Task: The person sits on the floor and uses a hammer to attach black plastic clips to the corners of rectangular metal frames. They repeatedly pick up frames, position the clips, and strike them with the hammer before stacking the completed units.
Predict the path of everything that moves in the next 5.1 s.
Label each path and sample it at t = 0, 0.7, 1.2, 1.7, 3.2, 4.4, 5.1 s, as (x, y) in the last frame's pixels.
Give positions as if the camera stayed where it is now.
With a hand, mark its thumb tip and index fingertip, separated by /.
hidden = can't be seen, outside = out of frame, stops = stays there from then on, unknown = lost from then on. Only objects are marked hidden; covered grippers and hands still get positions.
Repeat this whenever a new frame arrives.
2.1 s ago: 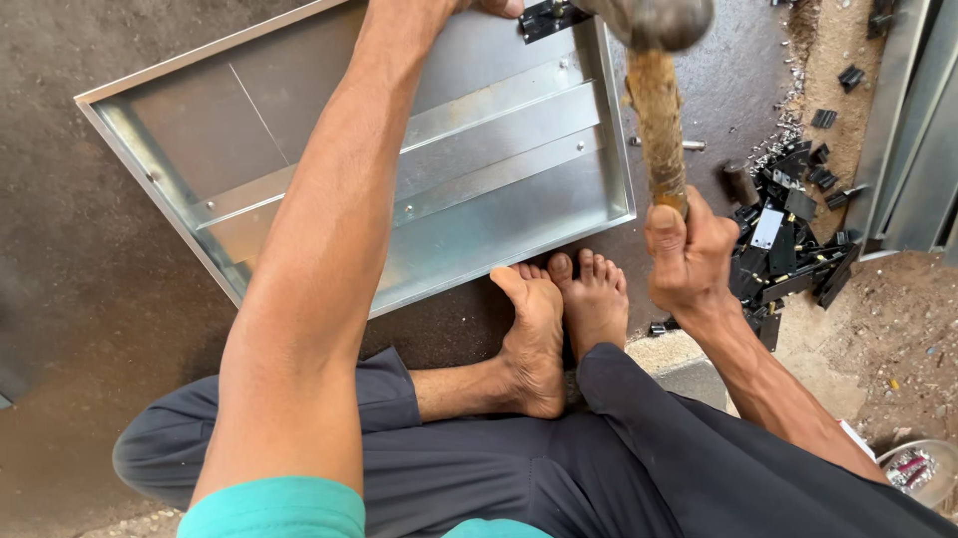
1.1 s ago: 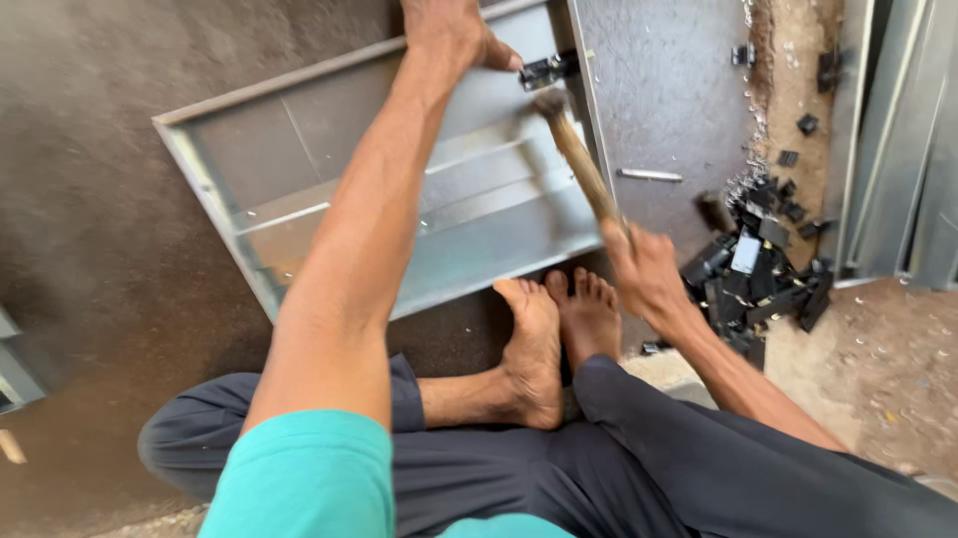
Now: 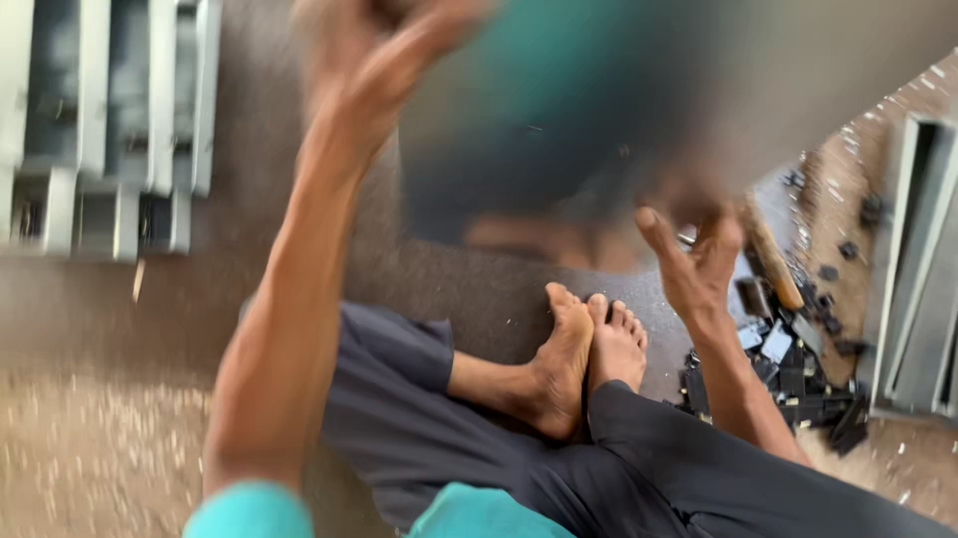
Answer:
wooden-handled hammer: (766, 254) (766, 254) (766, 254) (766, 254) (766, 254) (766, 254) (734, 191)
rectangular metal tray frame: (614, 105) (458, 149) stops
black latch clip with brass pin: hidden hidden hidden (647, 245) (563, 194) (582, 197) (589, 192)
left hand: (500, 73)/(457, 4) (518, 257)/(501, 229) (574, 274)/(572, 258) (592, 256)/(594, 246) (534, 210)/(537, 202) (556, 217)/(555, 205) (564, 213)/(560, 200)
right hand: (651, 209)/(695, 181) (771, 240)/(777, 222) (721, 349)/(742, 343) (703, 319)/(700, 306) (773, 209)/(772, 219) (583, 226)/(590, 228) (723, 210)/(738, 224)

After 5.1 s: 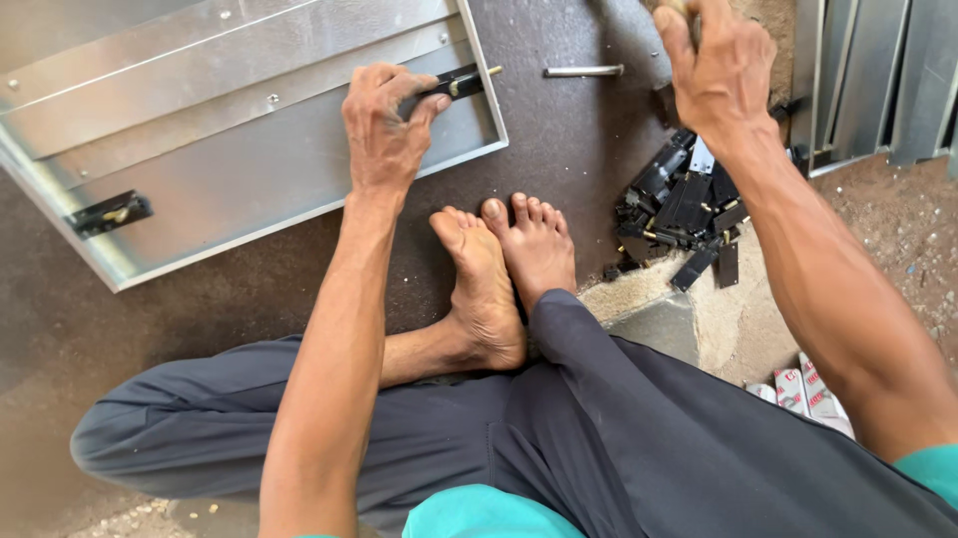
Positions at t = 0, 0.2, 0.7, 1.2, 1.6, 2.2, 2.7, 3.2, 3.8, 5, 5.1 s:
wooden-handled hammer: (677, 12) (618, 57) (515, 110) (618, 176) (629, 206) (877, 204) (597, 158) (692, 255) (590, 206) (642, 215) (658, 234)
black latch clip with brass pin: (457, 84) (451, 88) (442, 92) (449, 103) (455, 113) stops
thin steel punch rod: (582, 70) (582, 70) (582, 70) (582, 70) (507, 5) (468, 77) (443, 87) (678, 221) stops
short dark metal cylinder: (666, 105) (666, 105) (666, 105) (666, 105) (666, 105) (666, 105) (666, 105) (589, 91) (455, 67) (485, 146) (570, 183)
left hand: (447, 100)/(434, 83) (443, 98)/(432, 84) (442, 94)/(429, 93) (475, 108)/(474, 78) (516, 27)/(518, 6) (465, 76)/(471, 50) (465, 66)/(468, 50) (648, 119)/(663, 100) (456, 74)/(458, 40) (464, 137)/(459, 90) (437, 139)/(424, 86)
right hand: (663, 19)/(686, 33) (641, 128)/(645, 148) (552, 170)/(572, 191) (639, 233)/(645, 254) (652, 261)/(666, 276) (727, 237)/(689, 222) (623, 220)/(633, 237) (688, 310)/(672, 339) (616, 258)/(615, 292) (653, 260)/(676, 270) (671, 273)/(703, 273)

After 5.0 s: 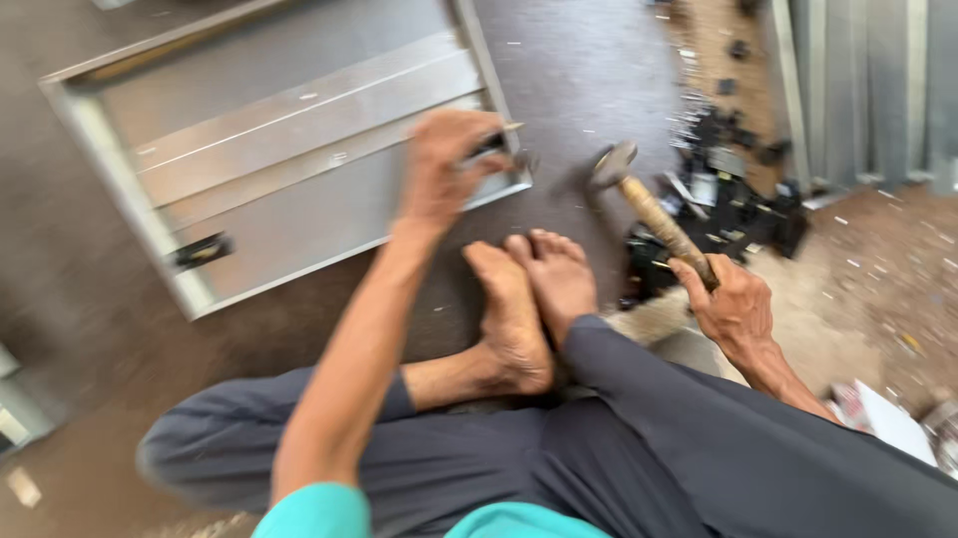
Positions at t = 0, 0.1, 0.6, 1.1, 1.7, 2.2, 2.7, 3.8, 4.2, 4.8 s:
wooden-handled hammer: (659, 221) (677, 240) (698, 230) (698, 230) (640, 192) (640, 156) (534, 132) (557, 125) (536, 155) (614, 167)
rectangular metal tray frame: (292, 131) (292, 131) (292, 131) (312, 125) (302, 123) (311, 133) (306, 141) (312, 124) (314, 133) (317, 125)
black latch clip with brass pin: (486, 143) (486, 143) (508, 109) (463, 78) stops
short dark metal cylinder: (516, 160) (591, 184) (591, 184) (603, 193) (591, 193) stops
left hand: (496, 164)/(491, 124) (473, 169)/(461, 125) (475, 139)/(473, 122) (459, 198)/(441, 187) (453, 159)/(439, 145) (457, 157)/(442, 153) (456, 158)/(443, 153) (471, 69)/(438, 51) (466, 73)/(440, 55) (471, 70)/(441, 60)
right hand: (675, 267)/(699, 276) (695, 280)/(726, 279) (660, 101)/(667, 92) (584, 179)/(596, 161) (613, 194)/(631, 162) (662, 216)/(669, 211) (571, 181)/(581, 199) (604, 195)/(608, 225) (608, 193)/(609, 214) (637, 218)/(637, 225)

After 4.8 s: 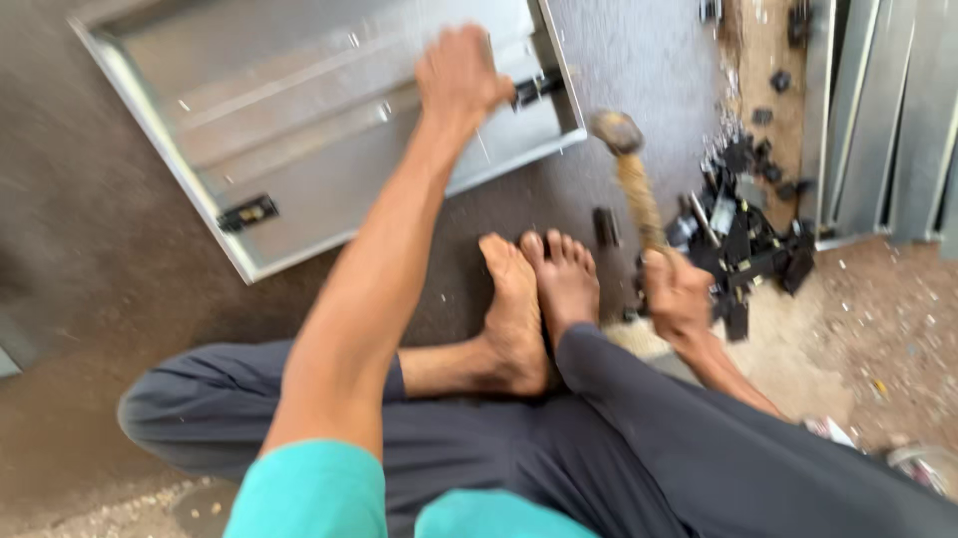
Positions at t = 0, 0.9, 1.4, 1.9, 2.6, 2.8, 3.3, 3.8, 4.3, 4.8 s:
wooden-handled hammer: (639, 202) (649, 192) (649, 192) (649, 192) (649, 192) (666, 160) (675, 198) stops
rectangular metal tray frame: (337, 97) (282, 217) outside outside hidden hidden hidden hidden hidden hidden
rectangular metal tray frame: hidden outside outside outside (370, 12) (356, 74) (360, 110) stops
black latch clip with brass pin: (536, 90) (436, 306) hidden hidden hidden hidden hidden hidden hidden hidden
black latch clip with brass pin: hidden hidden hidden hidden hidden hidden (743, 218) (510, 183) (488, 189) outside
left hand: (514, 75)/(485, 57) (324, 294)/(334, 295) outside outside (457, 165)/(448, 107) (480, 199)/(458, 192) (584, 215)/(576, 187) (427, 189)/(418, 153) (416, 207)/(427, 194) (504, 29)/(506, 14)
right hand: (654, 257)/(648, 261) (477, 316)/(451, 301) outside outside (511, 164)/(472, 138) (685, 156)/(686, 133) (801, 185)/(800, 175) (755, 55)/(761, 47) (772, 43)/(763, 50) (602, 1)/outside

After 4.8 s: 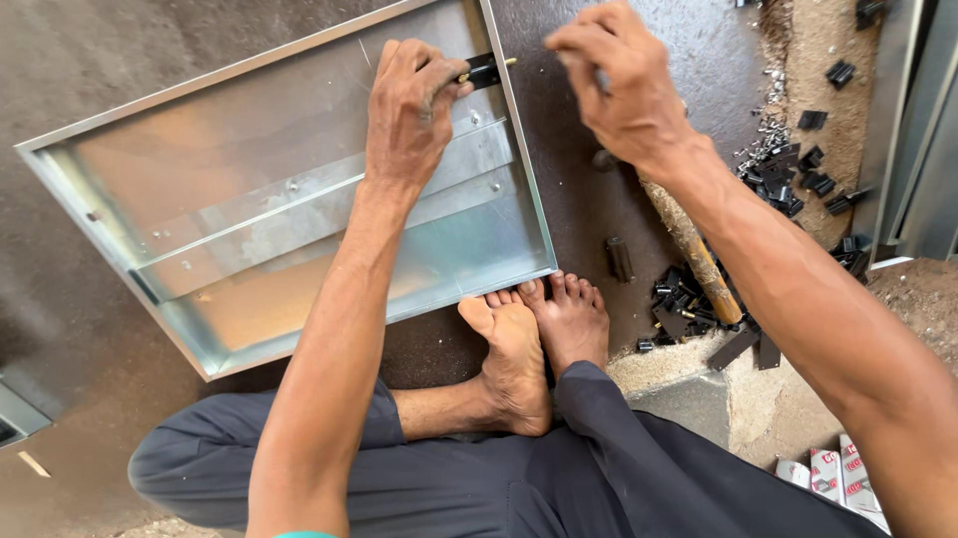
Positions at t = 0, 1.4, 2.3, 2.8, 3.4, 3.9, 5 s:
wooden-handled hammer: (681, 236) (683, 204) (625, 98) (873, 137) (699, 138) (694, 127) (670, 207)
black latch clip with brass pin: (477, 72) (511, 96) (467, 102) (509, 141) stops
thin steel punch rod: hidden hidden hidden hidden (517, 19) (513, 23) (712, 176)
short dark metal cylinder: (618, 259) (618, 259) (618, 259) (618, 259) (618, 259) (618, 259) (515, 7)
left hand: (464, 83)/(463, 70) (496, 81)/(476, 62) (482, 71)/(466, 66) (705, 240)/(714, 240) (513, 43)/(518, 11) (492, 48)/(508, 13) (514, 31)/outside
right hand: (569, 46)/(559, 40) (703, 270)/(727, 254) (646, 168)/(647, 211) (850, 222)/(810, 251) (719, 225)/(701, 264) (698, 233)/(685, 238) (692, 273)/(689, 309)

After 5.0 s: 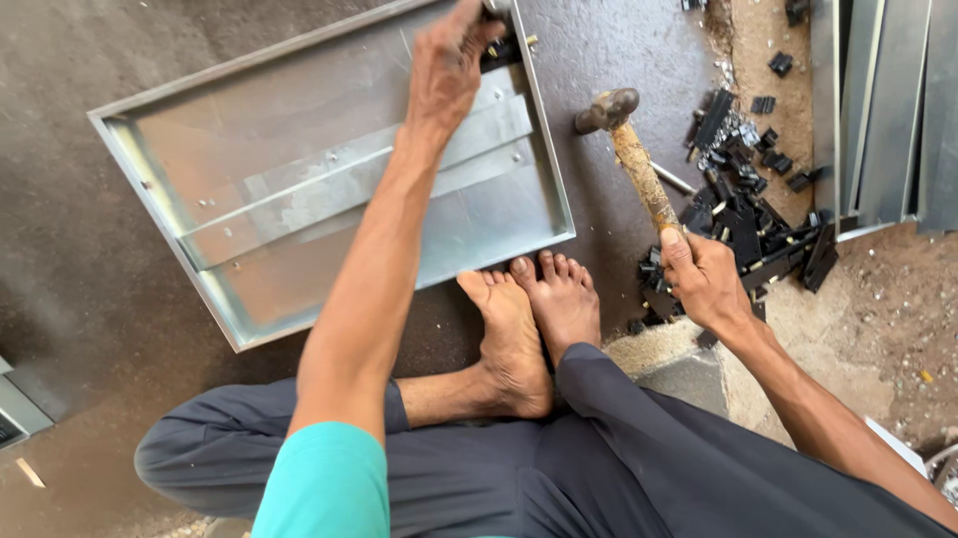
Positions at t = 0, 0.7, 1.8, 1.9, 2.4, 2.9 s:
wooden-handled hammer: (644, 179) (701, 41) (702, 269) (702, 269) (694, 297) (662, 295)
rectangular metal tray frame: (344, 176) (344, 176) (344, 176) (344, 176) (351, 199) (267, 171)
black latch clip with brass pin: (501, 54) (501, 54) (522, 57) (518, 53) (496, 90) hidden
short dark metal cylinder: (494, 9) (506, 9) (651, 128) stops
left hand: (494, 23)/outside (502, 29)/outside (485, 82)/(466, 70) (482, 78)/(465, 65) (466, 308)/(454, 297) (370, 184)/(341, 188)
right hand: (669, 234)/(670, 271) (701, 145)/(675, 156) (734, 61)/(737, 55) (732, 61)/(734, 57) (659, 271)/(667, 265) (486, 98)/(488, 83)

